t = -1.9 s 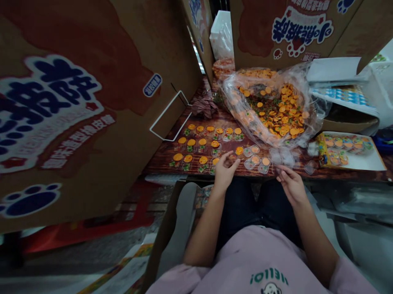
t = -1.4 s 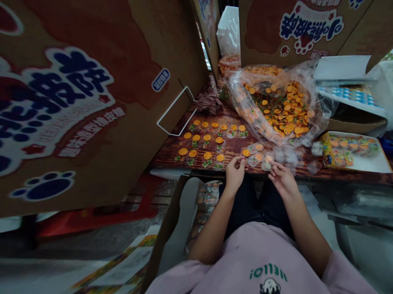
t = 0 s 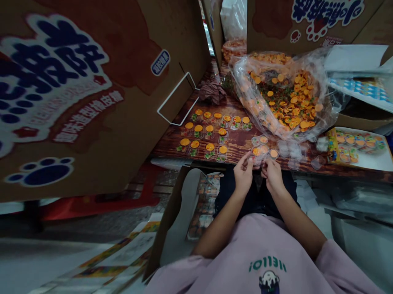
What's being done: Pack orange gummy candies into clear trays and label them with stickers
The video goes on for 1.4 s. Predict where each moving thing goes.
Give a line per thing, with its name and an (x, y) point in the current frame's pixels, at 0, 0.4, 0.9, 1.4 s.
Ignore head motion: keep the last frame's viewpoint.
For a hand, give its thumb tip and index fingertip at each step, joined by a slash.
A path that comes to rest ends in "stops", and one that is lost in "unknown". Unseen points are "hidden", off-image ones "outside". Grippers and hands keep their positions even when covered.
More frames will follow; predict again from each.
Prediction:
clear tray with orange gummy: (254, 156) (257, 158) (259, 165) (256, 176)
clear plastic tray lid: (260, 161) (259, 159) (259, 165) (256, 176)
left hand: (253, 158)/(251, 151) (256, 163)/(252, 155) (254, 166)/(255, 164) (247, 167)/(251, 172)
right hand: (263, 158)/(265, 164) (262, 158)/(264, 164) (263, 158)/(262, 161) (259, 173)/(260, 175)

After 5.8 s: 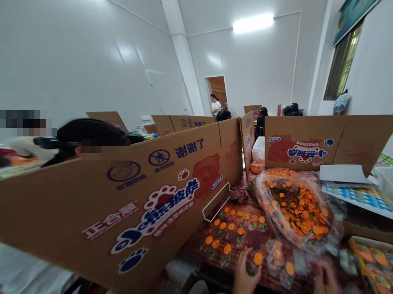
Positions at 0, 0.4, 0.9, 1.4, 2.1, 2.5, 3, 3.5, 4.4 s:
clear tray with orange gummy: (255, 262) (273, 282) (278, 291) outside (270, 262) (273, 261) (273, 261) hidden hidden
clear tray with orange gummy: (240, 236) (240, 236) (240, 236) (240, 236) (240, 236) (240, 236) (240, 236) (247, 249) (257, 264)
clear plastic tray lid: hidden hidden hidden hidden hidden hidden (304, 256) (271, 259) (264, 269)
left hand: (259, 266)/(254, 250) outside/(274, 275) (274, 287)/(276, 282) (273, 274)/(274, 285) (265, 261)/(263, 257) (262, 253)/(263, 252) (247, 241)/(242, 236) (250, 258)/(246, 241) (263, 274)/(257, 265)

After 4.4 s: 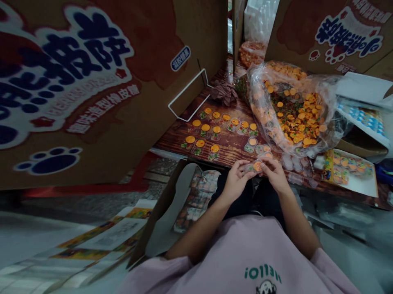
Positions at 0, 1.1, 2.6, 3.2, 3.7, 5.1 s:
clear tray with orange gummy: (253, 168) (266, 174) (254, 146) stops
clear tray with orange gummy: (214, 152) (214, 152) (214, 152) (215, 151) (236, 163) (235, 162)
clear plastic tray lid: (254, 167) (264, 174) (253, 146) stops
clear plastic tray lid: hidden hidden hidden (298, 177) (251, 164) (235, 162)
left hand: (256, 173)/(248, 164) (260, 170)/(259, 172) (262, 148)/(262, 148) (224, 160)/(218, 152) (230, 165)/(223, 151) (232, 168)/(234, 160)
right hand: (260, 163)/(257, 160) (272, 171)/(271, 173) (288, 184)/(293, 176) (297, 185)/(299, 179) (255, 166)/(256, 164) (237, 167)/(237, 159)

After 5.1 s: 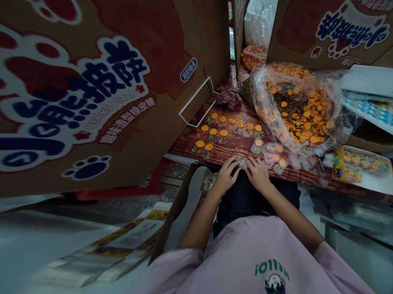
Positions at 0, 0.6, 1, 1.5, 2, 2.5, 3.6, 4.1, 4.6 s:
clear tray with orange gummy: (242, 163) (246, 163) (243, 163) (245, 164) (248, 162) (260, 160) hidden hidden hidden
clear tray with orange gummy: (208, 150) (208, 150) (208, 150) (208, 150) (208, 150) (208, 150) (228, 157) (224, 158) (226, 161)
clear plastic tray lid: (242, 163) (246, 163) (243, 163) (245, 165) (248, 163) (259, 160) hidden hidden hidden
left hand: (239, 169)/(241, 161) (242, 171)/(248, 154) (240, 163)/(245, 158) (243, 172)/(246, 161) (246, 174)/(247, 158) (263, 170)/(256, 152) (227, 161)/(221, 151) (224, 165)/(225, 159) (227, 168)/(225, 152)
right hand: (244, 168)/(244, 160) (243, 172)/(247, 160) (247, 168)/(244, 160) (242, 178)/(246, 161) (247, 176)/(248, 163) (319, 180)/(324, 182) (235, 160)/(234, 157) (228, 166)/(226, 161) (227, 163)/(225, 156)

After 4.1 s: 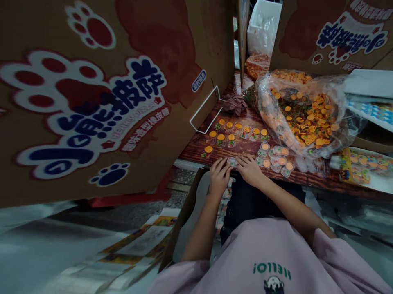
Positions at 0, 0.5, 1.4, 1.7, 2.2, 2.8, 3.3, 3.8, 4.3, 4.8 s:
clear tray with orange gummy: (231, 140) (231, 140) (243, 157) (244, 161) (243, 162) (241, 161) stops
clear plastic tray lid: hidden hidden hidden hidden hidden hidden (313, 160) (314, 166) (240, 157) (241, 159)
left hand: (232, 169)/(233, 163) (235, 173)/(233, 157) (245, 166)/(245, 165) (242, 168)/(245, 162) (239, 164)/(240, 152) (240, 164)/(240, 152) (241, 163)/(241, 152) (241, 163)/(240, 152) (238, 163)/(238, 152) (238, 168)/(241, 158)
right hand: (236, 170)/(234, 165) (236, 167)/(233, 160) (308, 181)/(308, 183) (299, 166)/(303, 165) (301, 166)/(303, 166) (304, 166)/(306, 161) (315, 167)/(316, 162) (311, 165)/(310, 161) (240, 160)/(237, 157) (246, 166)/(242, 162)

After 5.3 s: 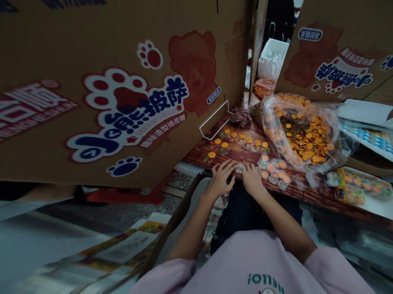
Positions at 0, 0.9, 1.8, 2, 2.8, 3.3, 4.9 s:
clear tray with orange gummy: (240, 168) (259, 171) hidden hidden hidden hidden hidden
clear tray with orange gummy: (210, 157) (237, 171) (236, 169) (236, 169) (236, 167) (239, 168) (252, 180)
clear plastic tray lid: (240, 168) (259, 171) hidden hidden hidden hidden hidden
clear plastic tray lid: hidden (310, 176) (241, 181) (241, 175) (236, 167) (239, 167) (254, 180)
left hand: (234, 175)/(237, 165) (231, 177)/(238, 163) (238, 191)/(242, 178) (234, 183)/(240, 173) (234, 172)/(236, 167) (234, 171)/(236, 165) (249, 176)/(250, 179)
right hand: (244, 172)/(241, 169) (299, 183)/(302, 183) (240, 178)/(241, 179) (238, 171)/(239, 171) (241, 173)/(237, 169) (244, 175)/(243, 169) (259, 176)/(257, 180)

